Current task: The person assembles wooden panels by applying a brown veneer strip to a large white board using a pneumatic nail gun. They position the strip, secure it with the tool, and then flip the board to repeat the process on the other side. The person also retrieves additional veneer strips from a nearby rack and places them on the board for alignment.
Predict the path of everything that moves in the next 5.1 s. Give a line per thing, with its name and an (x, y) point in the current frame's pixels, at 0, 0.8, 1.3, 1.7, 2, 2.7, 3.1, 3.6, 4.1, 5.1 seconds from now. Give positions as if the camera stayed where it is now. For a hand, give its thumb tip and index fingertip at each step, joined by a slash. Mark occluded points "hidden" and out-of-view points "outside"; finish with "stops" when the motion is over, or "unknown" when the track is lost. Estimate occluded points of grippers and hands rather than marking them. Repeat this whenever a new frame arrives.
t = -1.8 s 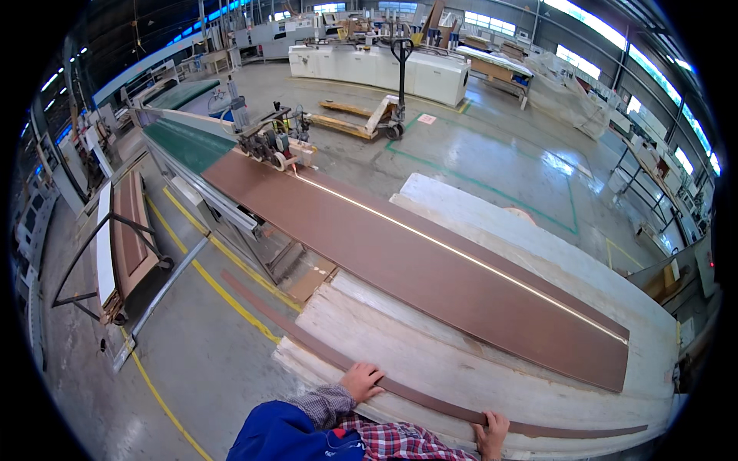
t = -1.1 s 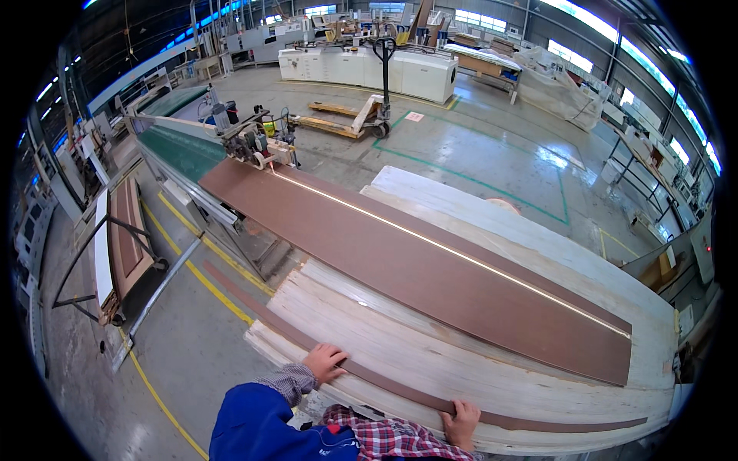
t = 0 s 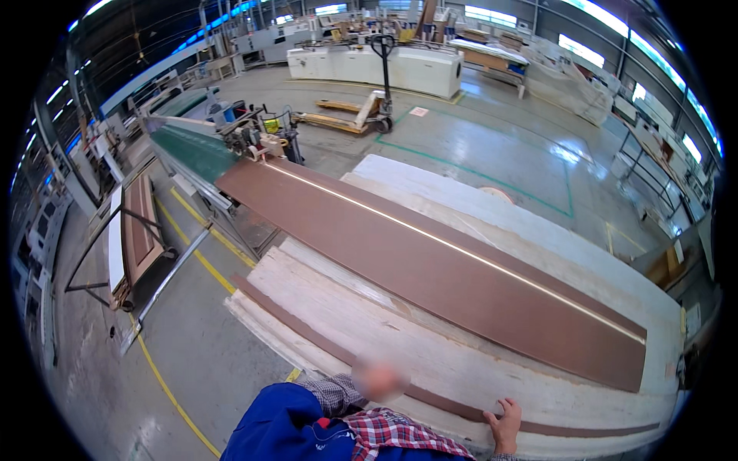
narrow brown veneer strip: (432, 399) (318, 300) (318, 300) (318, 300) (318, 300) (318, 300) (513, 429) (493, 417) (494, 414) (638, 428)
wide brown panel with white back: (427, 267) (383, 253) (381, 261) (449, 303) (482, 336) (492, 355) (472, 354) stops
left hand: (396, 391)/(399, 378) (278, 221)/(279, 239) (287, 230)/(285, 243) (322, 246)/(328, 246) (375, 312)/(374, 302) (377, 329)/(374, 317) (425, 413)/(437, 395) (407, 399)/(422, 386) (419, 406)/(429, 391) (575, 442)/(576, 427)
right hand: (485, 416)/(501, 403) (482, 338)/(480, 339) (497, 333)/(493, 334) (505, 344)/(503, 344) (516, 366)/(514, 365) (529, 423)/(527, 425) (524, 442)/(533, 426) (521, 430)/(524, 426) (584, 434)/(587, 429) (657, 418)/(655, 422)

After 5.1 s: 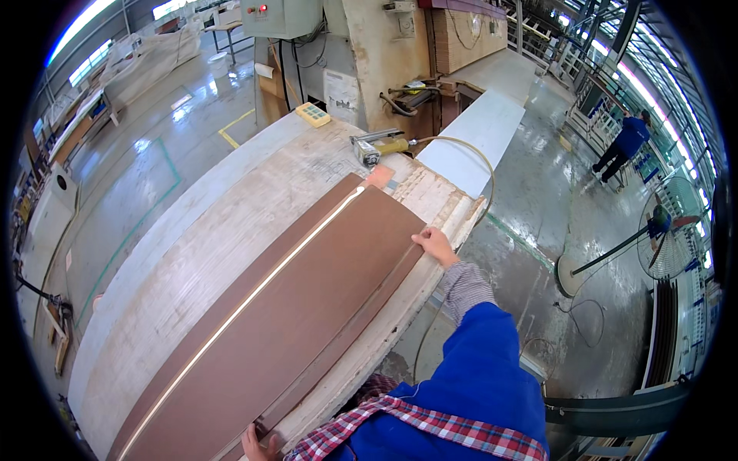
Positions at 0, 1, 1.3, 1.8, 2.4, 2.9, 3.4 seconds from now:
narrow brown veneer strip: (271, 417) (197, 357) (188, 359) (200, 349) (220, 328) (267, 280) (277, 269)
left hand: (271, 437)/(254, 425) (190, 389)/(175, 379) (187, 379)/(173, 372) (199, 370)/(182, 361) (224, 340)/(209, 327) (321, 236)/(309, 228) (319, 237)/(309, 229)
right hand: (415, 236)/(424, 236) (338, 203)/(352, 190) unknown

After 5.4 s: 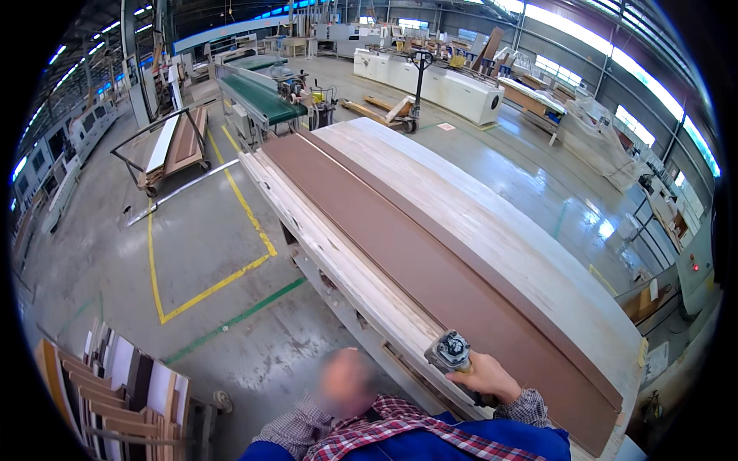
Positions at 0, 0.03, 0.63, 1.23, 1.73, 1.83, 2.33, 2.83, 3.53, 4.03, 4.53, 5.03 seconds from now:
narrow brown veneer strip: (444, 248) (444, 248) (444, 248) (360, 173) (347, 160) (344, 159) (333, 157) (461, 299) stops
pneumatic nail gun: (461, 363) (450, 353) (336, 209) (314, 142) (311, 110) (309, 112) (306, 121) (331, 141) (299, 338) (344, 432) outside (626, 416)
left hand: (364, 375)/(361, 364) (356, 363)/(353, 351) (247, 246)/(244, 244) (332, 151)/(332, 146) (326, 164)/(328, 158) (326, 163)/(329, 158) (328, 160)/(330, 155) (325, 156)/(324, 149) (320, 184)/(321, 169) (440, 301)/(462, 284) (512, 363)/(527, 341) (557, 404)/(560, 377)
right hand: (450, 376)/(460, 360) (439, 367)/(450, 351) (327, 221)/(342, 220) (313, 159)/(323, 163) (309, 120)/(316, 121) (308, 117)/(314, 120) (305, 123)/(313, 126) (330, 148)/(335, 151) (294, 338)/(299, 360) (332, 417)/(327, 434) outside (611, 430)/(623, 415)

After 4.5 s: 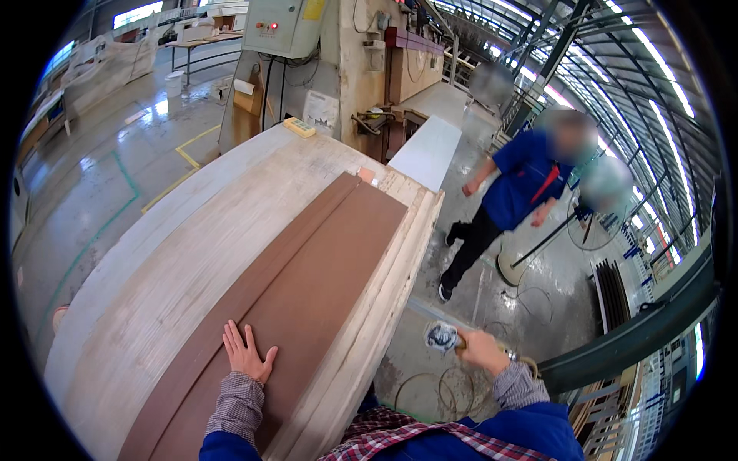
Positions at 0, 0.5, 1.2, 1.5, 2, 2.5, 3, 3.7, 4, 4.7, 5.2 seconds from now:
narrow brown veneer strip: (179, 375) (179, 375) (179, 375) (173, 385) (171, 381) (153, 299) (308, 281) hidden hidden hidden hidden
wide brown panel with white back: (208, 386) (208, 386) (208, 386) (187, 423) (190, 417) (165, 348) (279, 332) (305, 323) (242, 382) (223, 383) (269, 333)
pneumatic nail gun: (454, 340) (377, 172) (316, 160) stops
left hand: (273, 350)/(245, 327) (329, 276)/(295, 272) (309, 271)/(286, 271) (281, 385)/(286, 412) (300, 347)/(295, 379) (271, 292)/(260, 323) (219, 377)/(204, 375) (301, 408)/(295, 402) (304, 382)/(300, 384) (287, 380)/(298, 388) (278, 305)/(260, 313)
right hand: (457, 352)/(453, 327) (380, 186)/(369, 170) (273, 210)/(266, 199) (264, 254)/(269, 243) (305, 233)/(297, 223) (323, 182)/(318, 155) (387, 213)/(383, 194) (398, 244)/(387, 239) (391, 253)/(381, 249) (368, 266)/(363, 259) (377, 250)/(364, 232)

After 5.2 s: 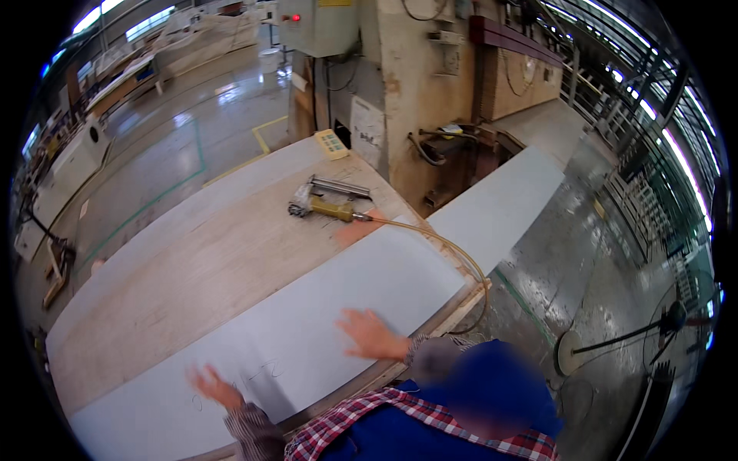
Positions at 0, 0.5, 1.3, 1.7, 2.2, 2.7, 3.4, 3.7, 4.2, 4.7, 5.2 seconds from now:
wide brown panel with white back: (248, 357) (242, 372) (166, 398) stops
pneumatic nail gun: (326, 201) (326, 201) (326, 201) (334, 202) (322, 278) (191, 415) (109, 439) (96, 439) hidden hidden hidden
small orange-brown wooden block: (359, 228) (359, 228) (352, 231) (276, 351) outside outside hidden hidden hidden hidden hidden
left hand: (205, 367)/(192, 364) (244, 323)/(233, 334) (343, 266)/(336, 243) (297, 374)/(269, 352) outside/(240, 456) outside unknown
right hand: (350, 347)/(343, 320) (383, 315)/(399, 286) (371, 250)/(375, 227) (340, 212)/(338, 198) (343, 292)/(348, 287) (197, 418)/(203, 412) (112, 443)/(111, 431) (101, 443)/(101, 438) unknown

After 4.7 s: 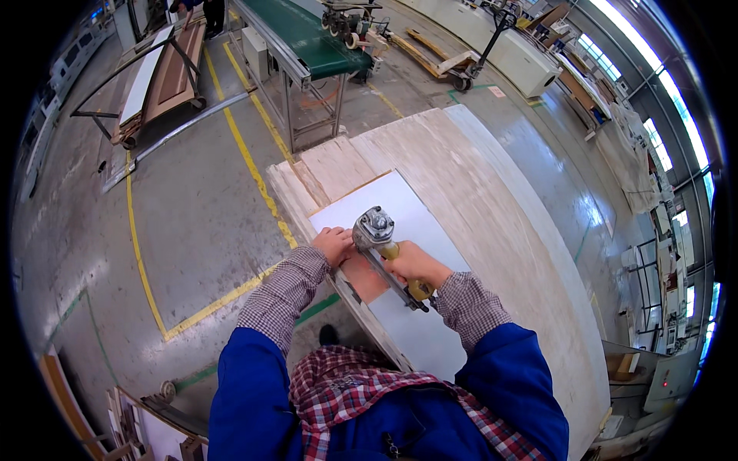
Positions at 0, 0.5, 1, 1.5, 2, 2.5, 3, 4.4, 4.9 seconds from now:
pneumatic nail gun: (387, 251) (430, 314) (473, 373) (500, 408) (518, 434) (530, 452) outside outside outside
small orange-brown wooden block: (364, 277) (399, 327) (436, 376) (462, 409) (483, 430) (496, 450) (508, 460) outside outside
left hand: (346, 260)/(353, 243) (383, 310)/(387, 295) (423, 364)/(427, 352) (447, 401)/(453, 389) (470, 426)/(476, 414) (483, 450)/(493, 436) (497, 460)/(505, 450) outside outside
right hand: (388, 266)/(390, 269) (430, 326)/(432, 327) (468, 384)/(469, 382) (492, 419)/(492, 413) (514, 441)/(512, 437) (525, 459)/(523, 454) outside outside outside

